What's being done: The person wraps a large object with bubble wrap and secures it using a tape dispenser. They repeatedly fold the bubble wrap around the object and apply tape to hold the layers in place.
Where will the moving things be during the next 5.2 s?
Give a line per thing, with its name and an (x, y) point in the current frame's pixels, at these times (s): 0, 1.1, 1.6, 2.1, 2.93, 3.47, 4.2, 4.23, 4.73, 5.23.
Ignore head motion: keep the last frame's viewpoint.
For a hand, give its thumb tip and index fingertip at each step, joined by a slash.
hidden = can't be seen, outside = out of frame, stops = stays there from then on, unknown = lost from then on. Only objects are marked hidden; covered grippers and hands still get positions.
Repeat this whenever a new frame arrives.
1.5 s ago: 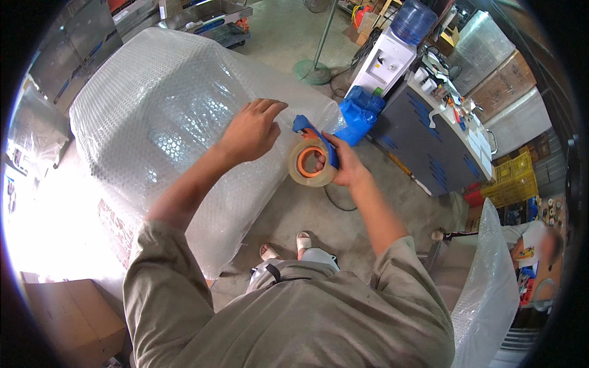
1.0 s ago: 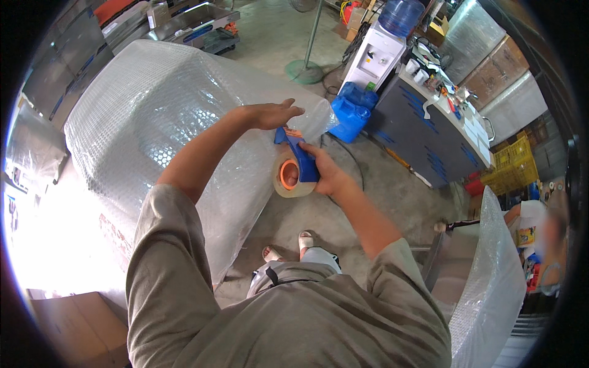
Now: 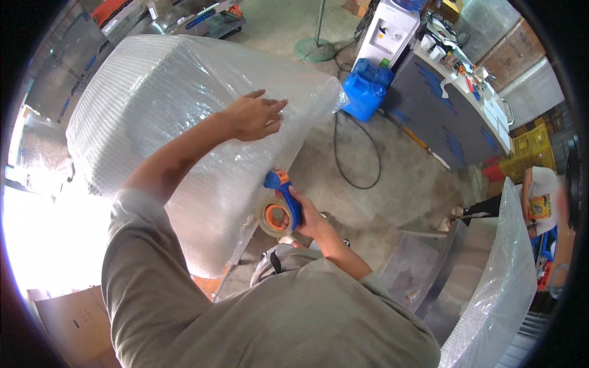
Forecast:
blue and orange tape dispenser: (280, 204) (340, 189) (364, 146) (326, 122) (297, 159) (311, 181) (348, 131) (344, 127) (313, 146) (344, 141)
left hand: (281, 124)/(289, 95) (293, 150)/(294, 118) (299, 128)/(297, 132) (301, 137)/(299, 142) (303, 140)/(295, 149) (278, 161)/(290, 144) (334, 111)/(332, 117) (330, 107)/(328, 113) (310, 116)/(314, 104) (317, 136)/(310, 134)
right hand: (293, 183)/(279, 193) (341, 184)/(344, 195) (368, 145)/(359, 152) (329, 112)/(326, 131) (302, 152)/(297, 165) (306, 178)/(314, 179) (356, 132)/(347, 132) (353, 130)/(344, 131) (312, 140)/(314, 151) (346, 139)/(343, 144)

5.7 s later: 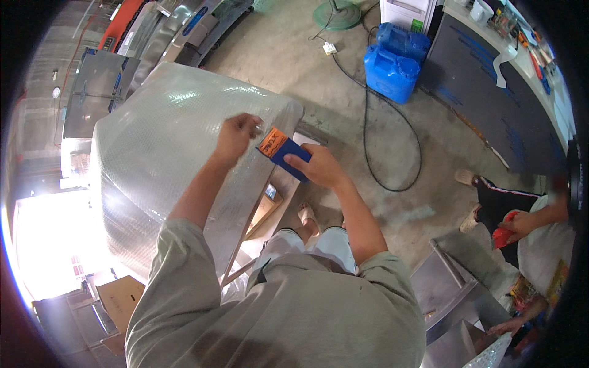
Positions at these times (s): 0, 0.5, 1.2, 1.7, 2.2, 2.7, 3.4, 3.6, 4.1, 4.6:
blue and orange tape dispenser: (284, 154) (312, 165) (336, 191) (285, 161) (242, 225) (233, 308) (198, 270) (172, 268) (146, 244) (161, 246)
left hand: (254, 118)/(257, 123) (275, 156)/(285, 139) (275, 162)/(283, 146) (274, 129)/(275, 103) (280, 124)/(281, 100) (221, 231)/(226, 214) (165, 269)/(184, 254) (139, 257)/(160, 251) (153, 124)/(158, 117) (171, 181)/(181, 157)
right hand: (289, 160)/(297, 156) (304, 168)/(316, 163) (340, 183)/(334, 193) (302, 150)/(291, 153) (252, 207)/(238, 216) (217, 309)/(236, 298) (197, 284)/(206, 269) (169, 280)/(181, 264) (140, 245)/(149, 240) (155, 240)/(160, 237)

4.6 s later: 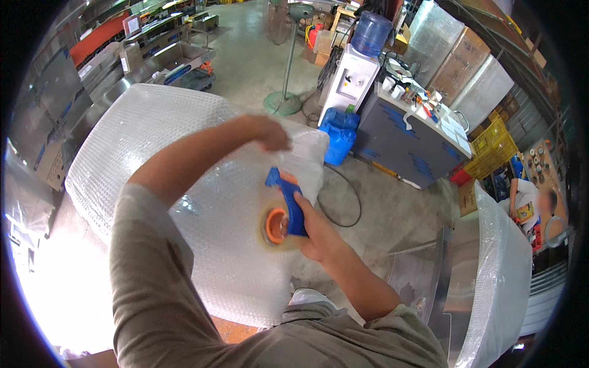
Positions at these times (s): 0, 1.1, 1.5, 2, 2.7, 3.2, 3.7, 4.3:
blue and orange tape dispenser: (283, 212) (270, 343) (257, 344) (252, 348) (205, 314) (202, 321) (202, 309) (190, 333)
left hand: (285, 154)/(281, 144) (264, 291)/(261, 276) (221, 330)/(234, 319) (243, 334)/(245, 329) (230, 201)/(253, 187) (196, 271)/(203, 257) (214, 304)/(229, 293) (207, 279)/(214, 273)
right hand: (295, 192)/(282, 201) (276, 357)/(275, 333) (263, 361)/(267, 342) (253, 365)/(260, 346) (214, 315)/(202, 311) (209, 324)/(202, 320) (201, 303)/(201, 303) (182, 336)/(197, 330)

